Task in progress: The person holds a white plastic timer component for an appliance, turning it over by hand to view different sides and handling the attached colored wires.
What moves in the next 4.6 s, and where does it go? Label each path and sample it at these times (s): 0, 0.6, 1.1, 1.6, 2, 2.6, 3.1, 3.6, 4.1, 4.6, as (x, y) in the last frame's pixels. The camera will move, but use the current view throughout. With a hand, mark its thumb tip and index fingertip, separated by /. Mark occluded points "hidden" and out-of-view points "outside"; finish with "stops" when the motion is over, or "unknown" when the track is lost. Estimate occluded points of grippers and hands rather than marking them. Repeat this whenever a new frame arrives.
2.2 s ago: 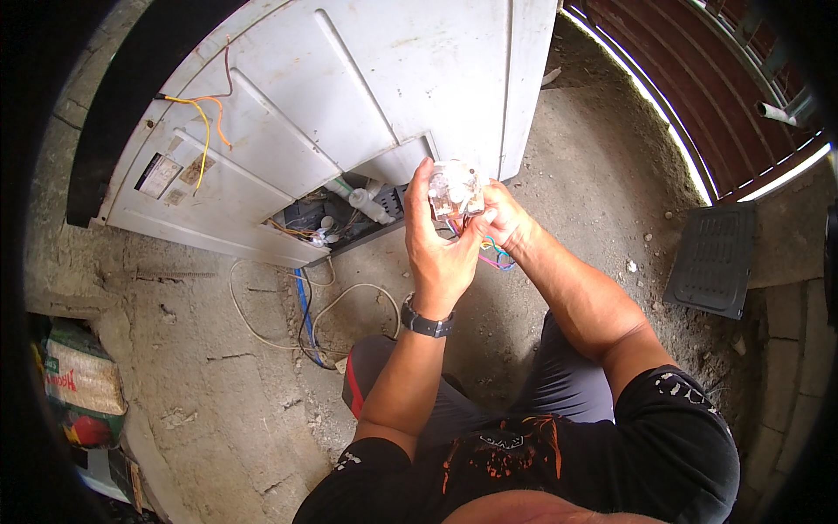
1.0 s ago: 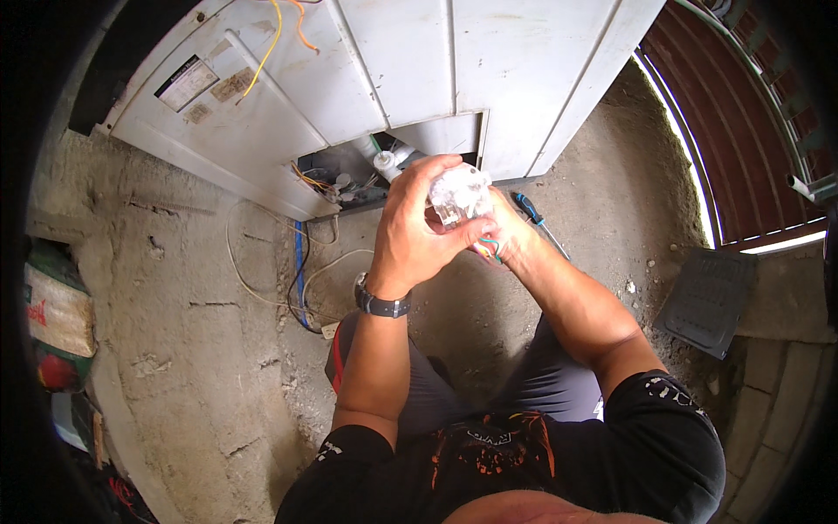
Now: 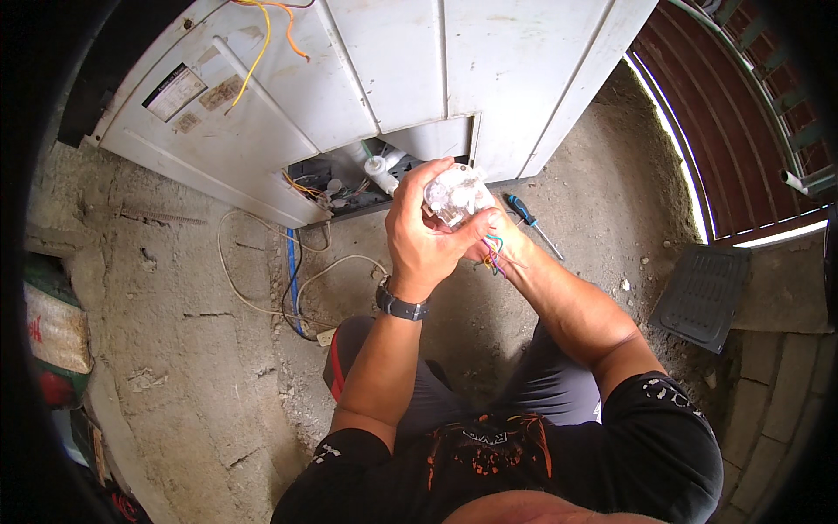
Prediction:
white plastic timer with colored wires: (454, 195) (454, 206) (455, 203) (443, 203) (448, 206) (450, 203) (454, 200) (470, 199) stops
left hand: (487, 210)/(445, 162) (479, 221)/(462, 165) (482, 219)/(444, 150) (479, 223)/(430, 144) (484, 229)/(436, 145) (483, 226)/(435, 140) (487, 224)/(438, 137) (508, 224)/(461, 135) (509, 223)/(468, 137) (505, 220)/(466, 140)
right hand: (465, 195)/(434, 178) (449, 194)/(428, 187) (458, 201)/(427, 183) (456, 179)/(427, 185) (454, 190)/(427, 190) (465, 191)/(437, 184) (466, 189)/(439, 180) (481, 190)/(452, 180) stops

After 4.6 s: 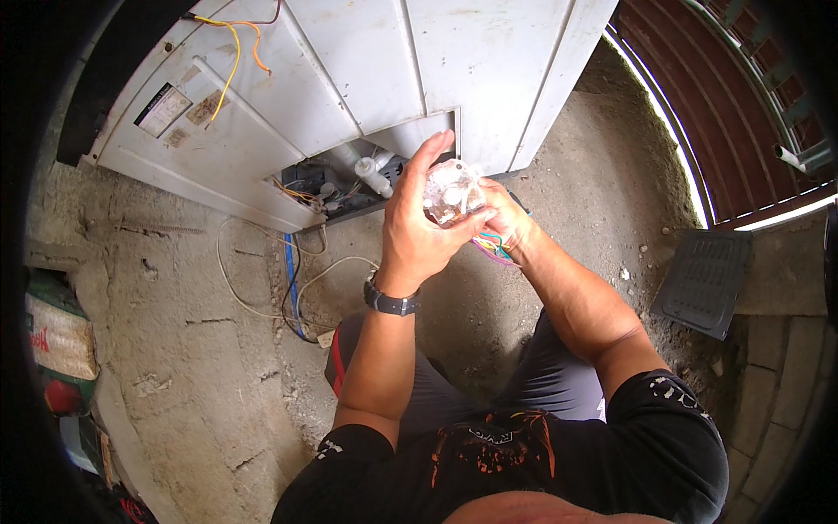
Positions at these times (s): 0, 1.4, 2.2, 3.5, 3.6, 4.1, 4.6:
white plastic timer with colored wires: (453, 193) (454, 190) (454, 187) (455, 171) stops
left hand: (485, 212)/(439, 135) (490, 209)/(437, 133) (483, 211)/(434, 132) (475, 195)/(436, 144) stops
right hand: (462, 182)/(434, 174) (464, 175)/(438, 171) (456, 173)/(434, 172) (463, 171)/(439, 163) (464, 172)/(439, 163) (464, 172)/(440, 162) (464, 165)/(438, 164)

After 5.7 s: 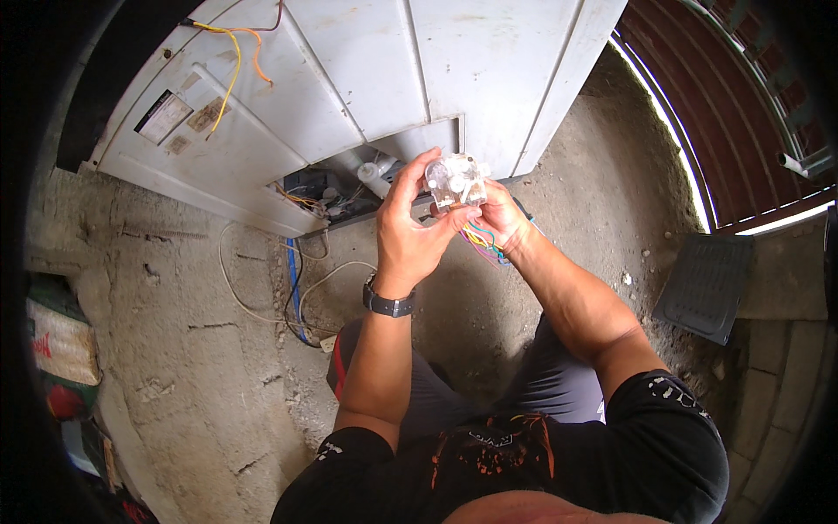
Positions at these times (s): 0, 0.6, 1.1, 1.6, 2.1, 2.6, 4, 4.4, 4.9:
white plastic timer with colored wires: (456, 181) (452, 181) (453, 181) (453, 182) (455, 181) (451, 181) (435, 174) (443, 181) (442, 182)
left hand: (478, 209)/(436, 152) (475, 210)/(432, 154) (472, 210)/(433, 154) (476, 210)/(432, 153) (472, 209)/(432, 153) (474, 209)/(433, 154) (454, 203)/(416, 151) (460, 212)/(427, 157) (459, 213)/(426, 158)

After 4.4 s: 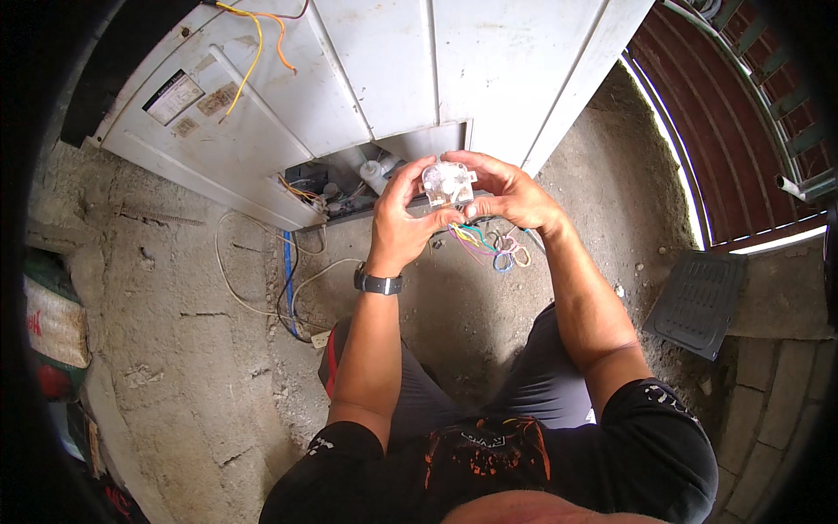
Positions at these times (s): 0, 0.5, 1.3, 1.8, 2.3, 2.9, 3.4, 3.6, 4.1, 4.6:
white plastic timer with colored wires: (448, 183) (448, 185) (448, 184) (447, 184) (450, 175) (444, 172) (445, 172) (449, 166) (444, 166) (443, 176)
left hand: (463, 215)/(433, 159) (462, 216)/(433, 160) (463, 214)/(432, 160) (462, 214)/(430, 160) (466, 209)/(430, 146) (452, 195)/(421, 146) (450, 193)/(419, 145) (432, 186)/(417, 143) (423, 184)/(417, 145) (425, 183)/(428, 168)
right hand: (467, 213)/(449, 156) (467, 213)/(450, 156) (466, 213)/(449, 159) (466, 212)/(448, 160) (467, 196)/(450, 152) (463, 195)/(448, 153) (466, 188)/(450, 153) (473, 181)/(452, 150) (481, 174)/(448, 154) (481, 161)/(446, 177)

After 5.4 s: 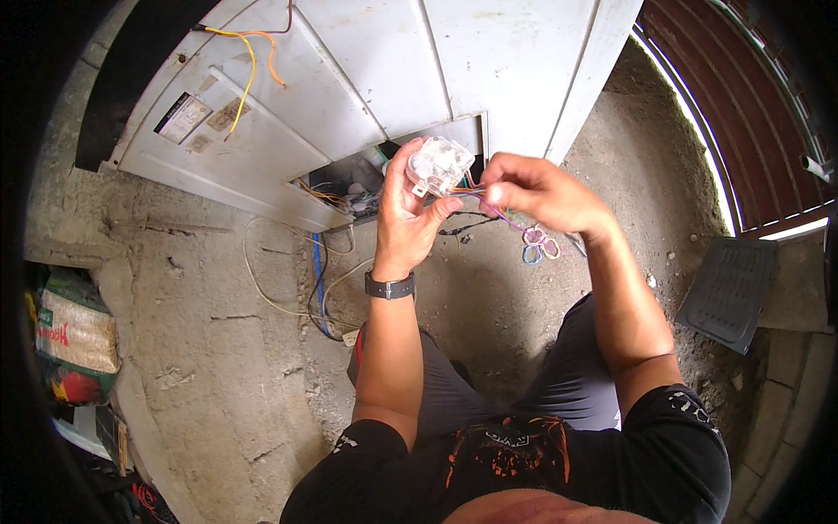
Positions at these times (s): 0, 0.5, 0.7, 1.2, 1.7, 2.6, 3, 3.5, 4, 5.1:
white plastic timer with colored wires: (440, 165) (427, 176) (437, 185) (429, 196) (432, 192) (434, 191) (451, 198) (456, 190) stops
left hand: (462, 200)/(421, 139) (446, 205)/(403, 137) (457, 214)/(417, 138) (463, 226)/(426, 155) (453, 223)/(421, 160) (456, 221)/(423, 158) (466, 231)/(449, 161) (472, 220)/(455, 158) (479, 226)/(461, 161) (473, 217)/(449, 164)
right hand: (487, 192)/(490, 195) (448, 241)/(470, 221) (436, 248)/(449, 229) (448, 245)/(447, 232) (461, 197)/(458, 206) (463, 195)/(456, 198) (467, 199)/(448, 184) (470, 198)/(457, 179) (469, 202)/(462, 185) (489, 183)/(470, 173)

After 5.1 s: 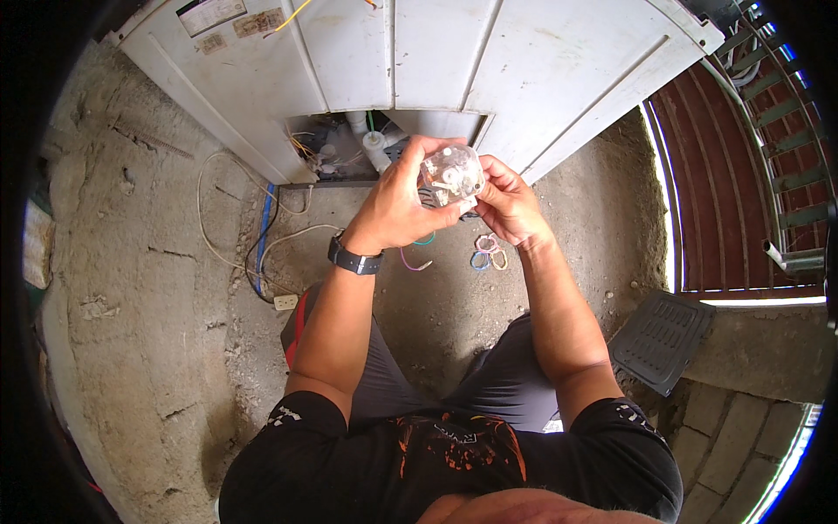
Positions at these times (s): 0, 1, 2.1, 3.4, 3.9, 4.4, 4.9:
left hand: (459, 205)/(452, 148) (479, 199)/(457, 134) stops
right hand: (481, 179)/(464, 164) (454, 180)/(455, 167) (455, 180)/(455, 170) (466, 175)/(459, 165) (462, 176)/(461, 166) stops

